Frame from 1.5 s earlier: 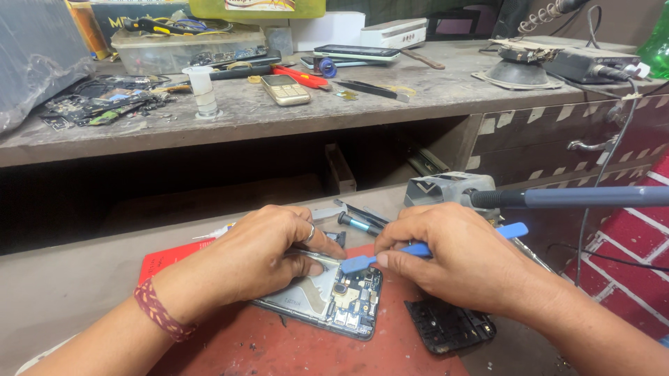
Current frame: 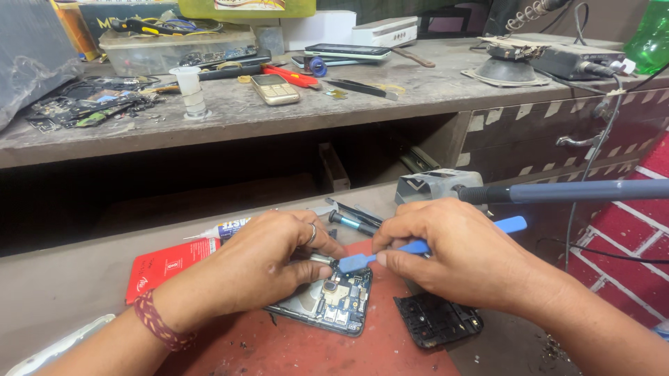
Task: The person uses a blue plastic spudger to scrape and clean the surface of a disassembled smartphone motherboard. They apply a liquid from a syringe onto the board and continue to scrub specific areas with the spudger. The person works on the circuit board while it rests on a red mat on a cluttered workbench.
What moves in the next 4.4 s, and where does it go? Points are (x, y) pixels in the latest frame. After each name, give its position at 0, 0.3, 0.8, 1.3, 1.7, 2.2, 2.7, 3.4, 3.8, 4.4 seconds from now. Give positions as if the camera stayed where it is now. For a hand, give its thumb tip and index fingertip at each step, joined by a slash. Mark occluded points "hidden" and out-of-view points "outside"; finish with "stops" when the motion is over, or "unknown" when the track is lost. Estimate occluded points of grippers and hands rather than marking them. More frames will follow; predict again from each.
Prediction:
blue plastic spudger: (422, 247) (422, 245) (416, 245) (418, 249) (415, 245) (405, 246) (402, 250) (398, 250) (437, 254) (435, 254)
left hand: (329, 280)/(344, 258) (331, 278)/(346, 258) (332, 290)/(346, 257) (331, 290)/(347, 256) (335, 290)/(355, 241) (334, 292)/(351, 235) (335, 290)/(352, 244) (335, 291)/(350, 239) (327, 287)/(343, 254) (328, 288)/(345, 254)
right hand: (389, 260)/(384, 253) (386, 258)/(379, 250) (380, 261)/(378, 251) (384, 267)/(379, 258) (386, 261)/(377, 247) (369, 260)/(359, 246) (372, 264)/(362, 249) (359, 262)/(352, 247) (395, 263)/(389, 252) (390, 263)/(384, 250)

